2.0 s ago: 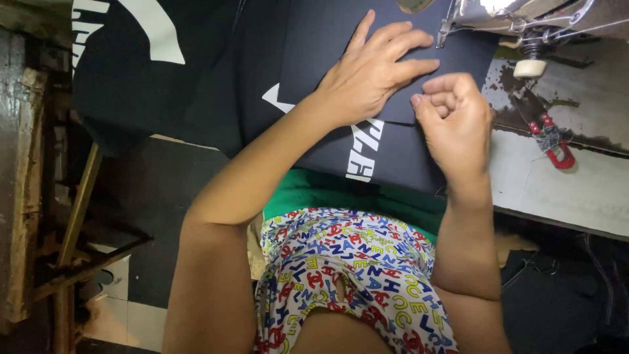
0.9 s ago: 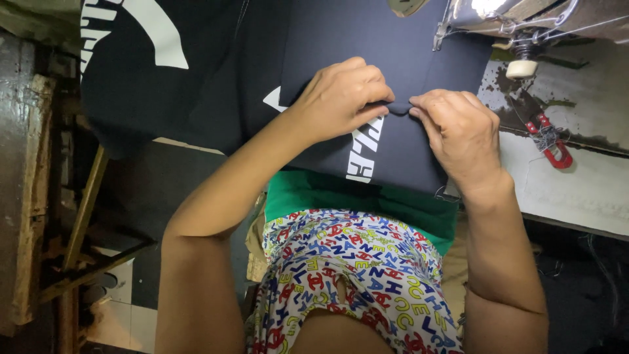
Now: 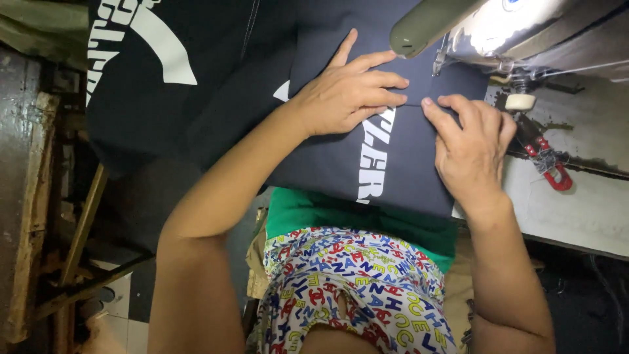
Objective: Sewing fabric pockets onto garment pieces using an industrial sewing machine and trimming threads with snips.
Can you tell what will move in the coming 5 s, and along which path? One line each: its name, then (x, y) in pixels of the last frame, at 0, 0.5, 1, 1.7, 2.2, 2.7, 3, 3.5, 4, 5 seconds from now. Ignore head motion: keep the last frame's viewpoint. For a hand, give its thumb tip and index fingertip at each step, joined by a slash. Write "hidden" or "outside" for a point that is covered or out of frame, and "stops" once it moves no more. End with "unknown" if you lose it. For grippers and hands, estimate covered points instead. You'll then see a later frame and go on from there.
dark garment panel with white lettering and pocket: (307, 69) (311, 60) (309, 55) (320, 55) (318, 85) (327, 117) (349, 122) (333, 130) (338, 130) (361, 129)
red-handled thread snips: (544, 159) (542, 152) (602, 161) (610, 199) stops
left hand: (385, 105)/(403, 102) (386, 94)/(404, 94) (387, 69)/(413, 67) (336, 5)/(325, 16) (199, 57)/(185, 53) (310, 61)/(324, 38) (342, 102)/(325, 49) (380, 155)/(408, 134) (352, 128)/(362, 121) (406, 137)/(424, 97)
right hand: (443, 125)/(426, 106) (521, 151)/(548, 132) (615, 188)/(618, 178) (377, 233)/(400, 252) (495, 226)/(503, 240) (523, 212)/(527, 191) (577, 176)/(579, 157) (449, 168)/(446, 154) (433, 149)/(435, 137) (449, 166)/(456, 146)

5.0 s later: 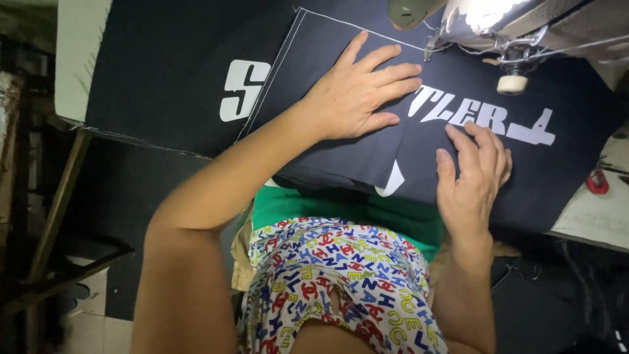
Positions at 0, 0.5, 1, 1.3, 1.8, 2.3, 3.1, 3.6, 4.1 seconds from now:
dark garment panel with white lettering and pocket: (354, 113) (353, 111) (352, 111) (355, 103) (351, 107) (351, 108) (354, 82) stops
left hand: (399, 122)/(418, 81) (401, 122)/(409, 80) (401, 125)/(406, 84) (405, 109)/(413, 68) (400, 104)/(423, 77) (402, 132)/(423, 107) (393, 74)/(411, 53) (338, 30)/outside (398, 117)/(421, 98)
right hand: (441, 151)/(448, 131) (440, 150)/(447, 132) (439, 150)/(447, 132) (451, 132)/(455, 116) (392, 143)/(425, 128) (397, 164)/(397, 161) (475, 129)/(491, 107) (450, 126)/(441, 115) (401, 124)/(406, 119)

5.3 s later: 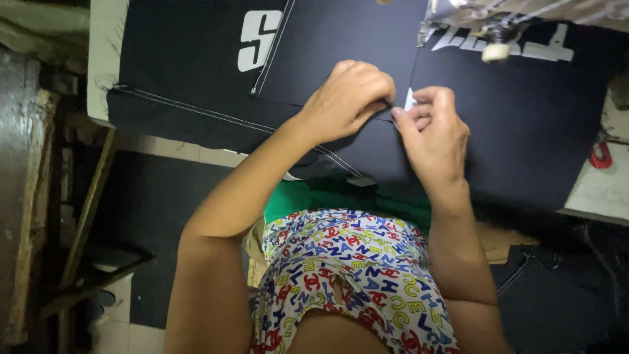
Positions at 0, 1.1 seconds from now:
left hand: (387, 105)/(392, 99) (375, 116)/(397, 107)
right hand: (400, 110)/(418, 98) (412, 148)/(409, 141)

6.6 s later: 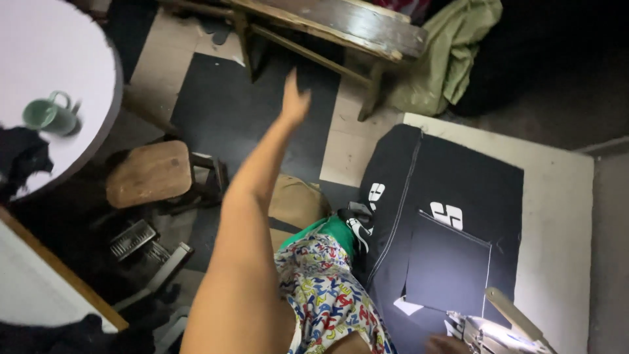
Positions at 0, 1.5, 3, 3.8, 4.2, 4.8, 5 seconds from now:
dark garment panel with white lettering and pocket: (437, 270) (434, 283) (426, 272) stops
left hand: (308, 92)/(293, 73) (297, 174)/(286, 175) (333, 200)/(329, 199) (427, 239)/(436, 253) (434, 269)/(440, 276) stops
right hand: (416, 341)/(419, 332) (402, 307)/(410, 298) (407, 310)/(416, 306) outside outside outside outside

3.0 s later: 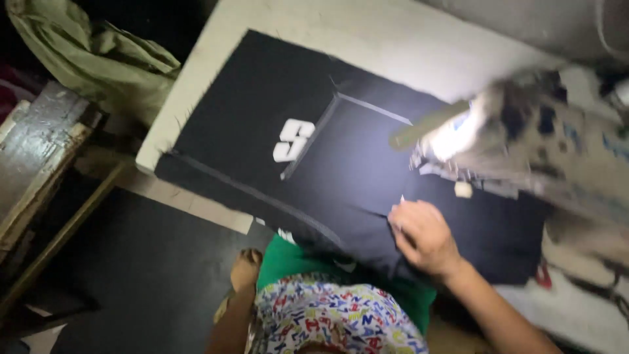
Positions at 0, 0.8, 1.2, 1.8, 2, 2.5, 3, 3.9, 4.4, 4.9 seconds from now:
left hand: (257, 254)/(256, 256) (306, 194)/(326, 188) (350, 188)/(359, 181) (352, 189)/(360, 182) (350, 190)/(358, 185) (349, 191)/(361, 190) (347, 190)/(359, 192) (360, 181)/(372, 177) (404, 190)/(414, 183) (403, 192)/(416, 187)
right hand: (395, 232)/(392, 220) (507, 271)/(523, 268) (502, 261)/(510, 257) (504, 266)/(513, 259) (502, 270)/(510, 263) (510, 276)/(525, 269) (513, 279)/(513, 271) (506, 261)/(507, 252) (400, 217)/(416, 214) (398, 217)/(413, 215)

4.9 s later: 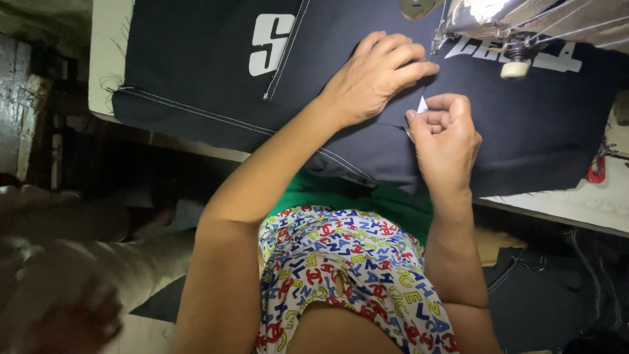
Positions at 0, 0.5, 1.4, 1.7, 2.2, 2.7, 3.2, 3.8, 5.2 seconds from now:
dark garment panel with white lettering and pocket: (356, 81) (338, 76) (356, 92) (356, 86) (355, 79) (356, 98) (359, 82) stops
left hand: (415, 79)/(433, 68) (401, 101)/(414, 89) (412, 107)/(417, 106) (405, 107)/(416, 113) (409, 102)/(419, 107) (398, 133)/(405, 135) (398, 112)/(403, 122) (371, 119)/(372, 109) (377, 108)/(369, 107)
right hand: (410, 114)/(429, 108) (403, 119)/(402, 115) (416, 123)/(418, 119) (420, 118)/(422, 112) (420, 112)/(424, 111) (432, 127)/(432, 122) (440, 120)/(440, 112) (413, 127)/(416, 113) (418, 120)/(419, 108)

